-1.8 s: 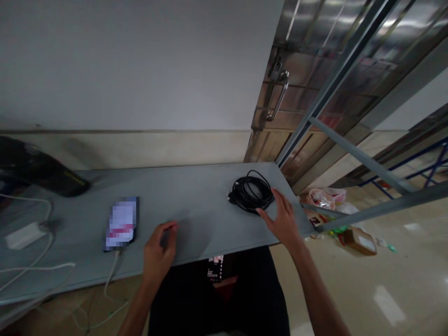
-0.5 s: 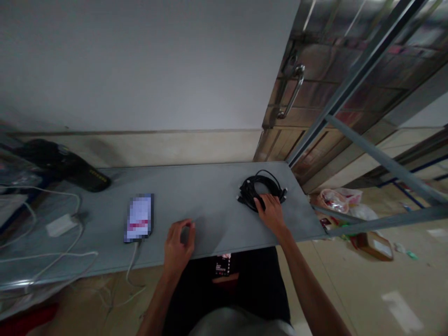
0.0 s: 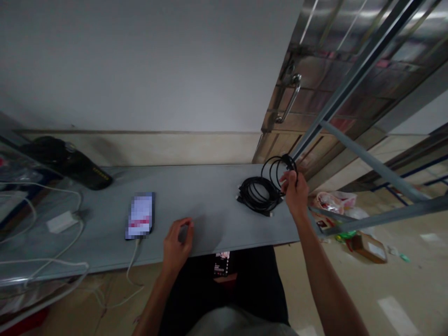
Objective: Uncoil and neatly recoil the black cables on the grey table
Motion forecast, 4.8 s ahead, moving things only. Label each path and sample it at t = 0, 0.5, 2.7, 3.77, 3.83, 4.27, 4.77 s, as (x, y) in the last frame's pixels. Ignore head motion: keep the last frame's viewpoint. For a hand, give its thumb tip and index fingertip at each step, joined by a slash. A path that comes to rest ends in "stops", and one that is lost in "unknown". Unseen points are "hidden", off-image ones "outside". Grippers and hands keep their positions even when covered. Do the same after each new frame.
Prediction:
black cable: (279, 174) (278, 174) (249, 227) (207, 232) (208, 232) (241, 221) (226, 231)
left hand: (192, 225)/(191, 221) (194, 231)/(194, 227) (167, 228)/(175, 223) unknown
right hand: (293, 171)/(284, 176) (289, 187)/(278, 187) (352, 239)/(352, 233) (228, 282)/(213, 278) (234, 281)/(221, 273) (339, 238)/(340, 226) (267, 266)/(258, 250)

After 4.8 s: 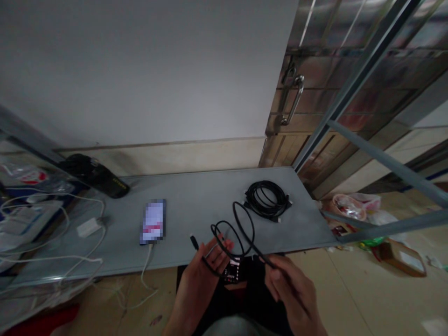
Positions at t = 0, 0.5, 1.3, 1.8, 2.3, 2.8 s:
black cable: (231, 238) (223, 249) (215, 221) (213, 221) (204, 208) (202, 206)
left hand: (206, 242)/(217, 237) (211, 249)/(216, 265) (206, 223)/(200, 228) (225, 240)/(215, 225) (210, 226)/(217, 215) (212, 221)/(213, 213)
right hand: (273, 275)/(263, 259) (223, 290)/(215, 281) (239, 234)/(225, 231) (235, 230)/(223, 221) (236, 218)/(240, 205) (266, 203)/(266, 201)

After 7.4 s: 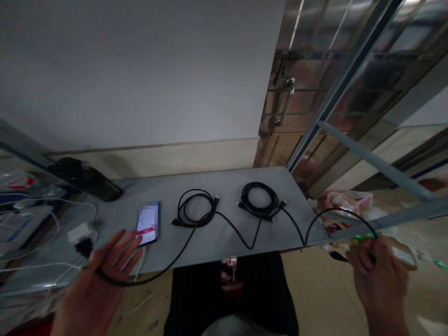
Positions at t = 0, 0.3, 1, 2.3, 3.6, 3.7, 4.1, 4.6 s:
black cable: (249, 243) (250, 247) (222, 255) (194, 206) stops
black cable: (260, 200) (260, 200) (260, 200) (260, 200) (260, 200) (260, 200) (262, 197) (288, 178)
left hand: (103, 246)/(121, 235) (147, 241)/(159, 231) (209, 240)/(218, 237) (187, 225)/(163, 215) (198, 220)/(194, 211) (198, 221)/(195, 212) (195, 222)/(194, 215) (197, 227)/(196, 219)
right hand: (375, 236)/(367, 250) (385, 239)/(362, 253) (240, 268)/(237, 277) (229, 221)/(222, 212) (261, 214)/(262, 210) (260, 214)/(262, 211) (265, 208)/(265, 209) (315, 180)/(310, 190)

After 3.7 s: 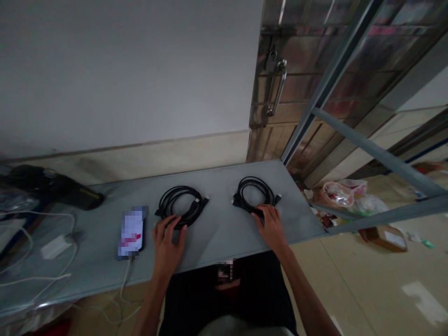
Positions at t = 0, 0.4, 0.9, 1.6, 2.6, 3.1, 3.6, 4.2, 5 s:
black cable: (254, 195) (255, 195) (280, 175) (230, 241) (226, 229) (237, 233) (203, 250) (206, 246) (181, 205)
left hand: (186, 227)/(182, 218) (183, 228)/(181, 221) (185, 234)/(183, 225) (226, 264)/(228, 243) unknown
right hand: (253, 214)/(255, 210) (258, 208)/(259, 208) (310, 181)/(304, 191) (230, 274)/(228, 256) (389, 238)/(376, 238) unknown

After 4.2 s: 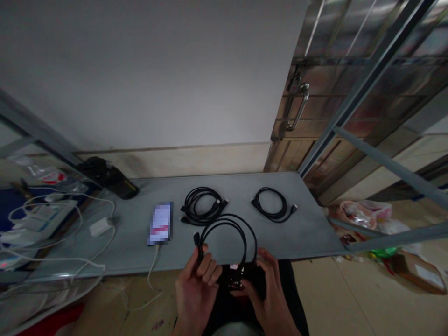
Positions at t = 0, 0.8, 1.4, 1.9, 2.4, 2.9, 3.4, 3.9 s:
black cable: (227, 243) (205, 202) stops
black cable: (273, 204) (273, 204) (273, 204) (273, 204) (283, 205) (284, 208) (251, 245) (246, 247)
right hand: (247, 280)/(252, 260) (216, 211)/(219, 209) (279, 271)/(274, 273) (274, 222)/(275, 210) (276, 222)/(276, 219) (278, 223)/(277, 224) (256, 267)/(249, 260) (256, 271)/(247, 269)

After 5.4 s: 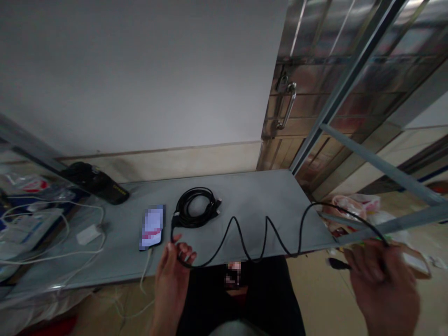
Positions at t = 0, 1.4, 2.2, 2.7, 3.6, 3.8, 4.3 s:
black cable: (259, 245) (220, 231) (197, 206) (204, 209) (257, 200) stops
left hand: (175, 244)/(178, 239) (207, 227)/(214, 226) (187, 215)/(177, 206) (184, 215)/(178, 207) (199, 229)/(198, 223) stops

